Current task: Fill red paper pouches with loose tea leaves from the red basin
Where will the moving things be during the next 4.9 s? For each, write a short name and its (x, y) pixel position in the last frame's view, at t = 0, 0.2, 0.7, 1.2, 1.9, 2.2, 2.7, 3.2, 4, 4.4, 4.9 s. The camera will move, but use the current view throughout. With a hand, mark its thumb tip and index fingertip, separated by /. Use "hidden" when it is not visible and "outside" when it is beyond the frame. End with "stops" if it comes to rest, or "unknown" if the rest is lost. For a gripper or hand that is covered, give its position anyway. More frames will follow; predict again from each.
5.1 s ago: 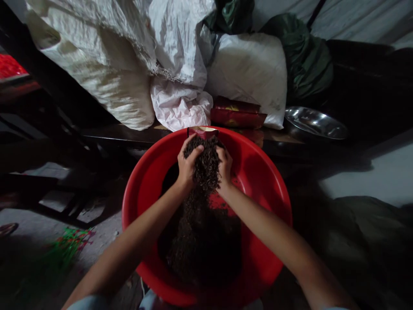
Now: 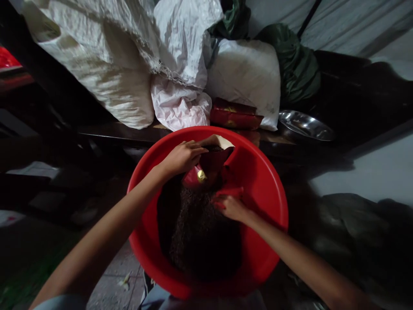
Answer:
open red paper pouch: (207, 164) (209, 164) (213, 162) (216, 161) (217, 165) (214, 167) (215, 177) (216, 177) (207, 180) (203, 181) (202, 185)
left hand: (201, 155)/(209, 152) (200, 155)/(209, 151) (202, 158)/(210, 153) (203, 165)/(211, 163) (203, 172)/(210, 172) (195, 158)/(198, 158) (191, 167)/(195, 171) (200, 176)/(201, 157) (184, 195)/(185, 187) (185, 195)/(186, 193) (183, 201)/(186, 198)
right hand: (216, 201)/(213, 200) (188, 212)/(182, 203) (169, 229)/(171, 219) (179, 265)/(175, 243) (235, 170)/(229, 162) (235, 165)/(231, 166) (244, 169)/(230, 164) (239, 181)/(234, 183) (205, 201)/(213, 206) (225, 192)/(224, 190) (235, 188)/(224, 183)

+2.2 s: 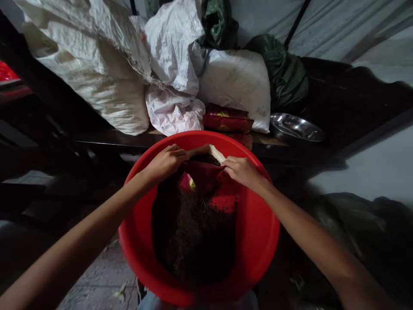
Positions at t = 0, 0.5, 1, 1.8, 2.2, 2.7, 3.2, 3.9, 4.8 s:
open red paper pouch: (203, 171) (204, 180) (204, 181) (194, 184) (190, 185) (189, 189) (190, 190) (191, 191) (191, 193)
left hand: (183, 163)/(187, 163) (180, 172)/(184, 176) (189, 181)/(188, 162) (173, 199)/(174, 192) (173, 200)/(174, 198) (171, 205)/(174, 202) (171, 206)/(174, 203) (171, 207)/(175, 204) (171, 210)/(174, 207)
right hand: (224, 168)/(220, 169) (232, 171)/(218, 167) (227, 184)/(223, 186) (192, 205)/(200, 209) (211, 195)/(211, 193) (221, 190)/(211, 187) (222, 190)/(220, 184) (221, 178)/(211, 172) (221, 196)/(220, 172)

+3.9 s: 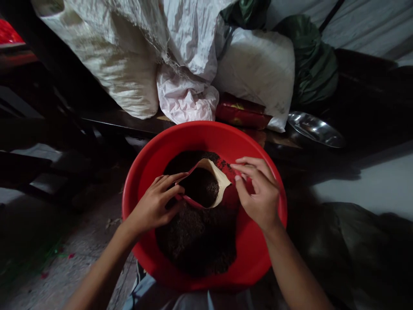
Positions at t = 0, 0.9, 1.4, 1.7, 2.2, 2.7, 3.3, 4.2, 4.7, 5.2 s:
left hand: (180, 198)/(185, 196) (180, 201)/(184, 198) (194, 193)/(195, 192) (203, 193)/(204, 195) (203, 196)/(204, 200) (204, 196)/(205, 207) (207, 200)/(209, 204) (207, 198)/(208, 202) (214, 207)/(217, 210) (207, 205)/(207, 208)
right hand: (240, 176)/(231, 167) (237, 195)/(240, 169) (218, 195)/(233, 172) (211, 198)/(240, 174) (208, 208)/(248, 200) (236, 196)/(237, 177) (228, 204)/(235, 177) (231, 200)/(237, 182) (223, 211)/(233, 196) (215, 212)/(223, 195)

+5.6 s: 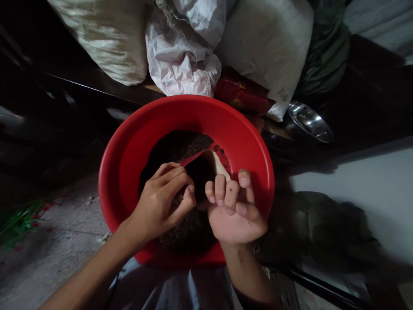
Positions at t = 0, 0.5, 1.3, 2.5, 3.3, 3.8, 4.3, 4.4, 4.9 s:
left hand: (191, 186)/(192, 196) (194, 187)/(198, 186) (196, 189)/(199, 191) (195, 188)/(196, 190) (195, 188)/(197, 191) (195, 189)/(195, 188) (197, 191)/(194, 192) (195, 191)/(193, 192) (192, 184)/(187, 194)
right hand: (237, 207)/(243, 190) (236, 204)/(244, 180) (210, 195)/(251, 176) (218, 195)/(256, 157) (203, 191)/(238, 155) unknown

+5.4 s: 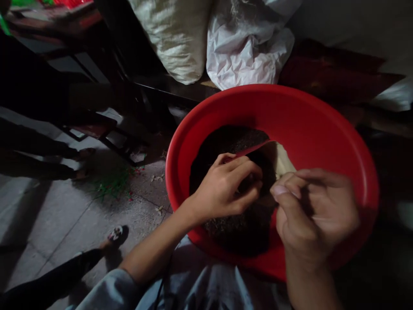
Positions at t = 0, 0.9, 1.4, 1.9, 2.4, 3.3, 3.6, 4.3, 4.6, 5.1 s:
left hand: (257, 185)/(260, 183) (281, 178)/(275, 181) (276, 171)/(269, 179) (273, 179)/(273, 176) (268, 186)/(271, 189) (254, 184)/(251, 188) (256, 168)/(243, 186) (272, 178)/(264, 180) (309, 202)/(296, 178) (280, 171)/(275, 184)
right hand: (277, 186)/(300, 174) (290, 182)/(295, 166) (286, 185)/(287, 163) (292, 184)/(293, 163) (284, 188)/(322, 173) (282, 192)/(318, 185) (335, 197)/(318, 210) (325, 192)/(310, 206) (306, 191)/(296, 207) (302, 185)/(283, 208)

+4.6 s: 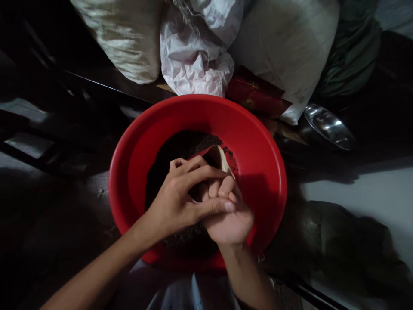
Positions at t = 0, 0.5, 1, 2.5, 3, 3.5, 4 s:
left hand: (235, 202)/(227, 183) (215, 178)/(212, 190) (210, 199)/(216, 195) (209, 210)/(218, 197) (213, 211)/(213, 193) (212, 210)/(218, 192) (204, 198)/(211, 190)
right hand: (231, 194)/(229, 208) (227, 190)/(221, 210) (213, 198)/(216, 214) (214, 201)/(217, 223) (229, 191)/(224, 217) (222, 207)/(222, 228) (230, 211)/(224, 229)

